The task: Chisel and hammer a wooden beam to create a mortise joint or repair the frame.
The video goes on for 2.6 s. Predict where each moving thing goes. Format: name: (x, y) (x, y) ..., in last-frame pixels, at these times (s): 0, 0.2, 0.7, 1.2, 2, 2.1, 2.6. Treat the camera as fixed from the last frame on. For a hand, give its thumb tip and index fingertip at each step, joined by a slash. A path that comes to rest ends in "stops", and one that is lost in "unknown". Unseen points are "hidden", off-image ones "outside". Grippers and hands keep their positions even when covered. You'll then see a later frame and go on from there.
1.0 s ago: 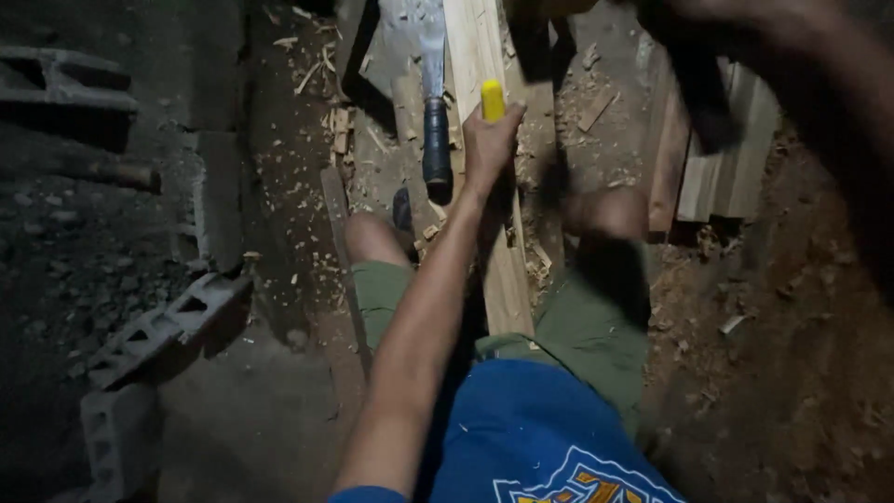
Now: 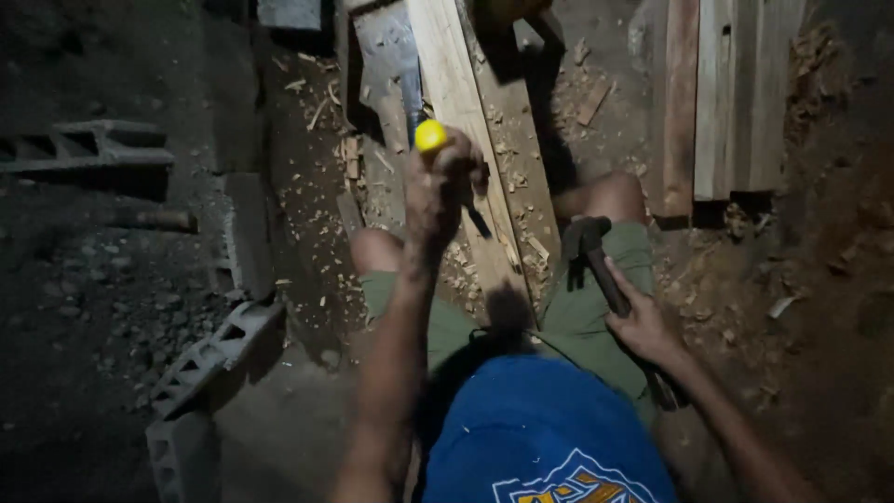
chisel with yellow handle: (439, 151) (464, 110) (454, 97) (471, 97) (470, 108) stops
dark claw hammer: (613, 293) (613, 292) (640, 245) (651, 80) (560, 36) (628, 58) (635, 58)
left hand: (444, 155)/(467, 151) (475, 100)/(485, 108) (464, 77)/(470, 99) (501, 88)/(487, 105) (501, 108)/(494, 124) stops
right hand: (613, 311)/(612, 256) (613, 313)/(610, 255) (626, 263)/(635, 196) (569, 89)/(555, 6) (576, 71)/(526, 25) (579, 50)/(541, 11) (577, 58)/(563, 20)

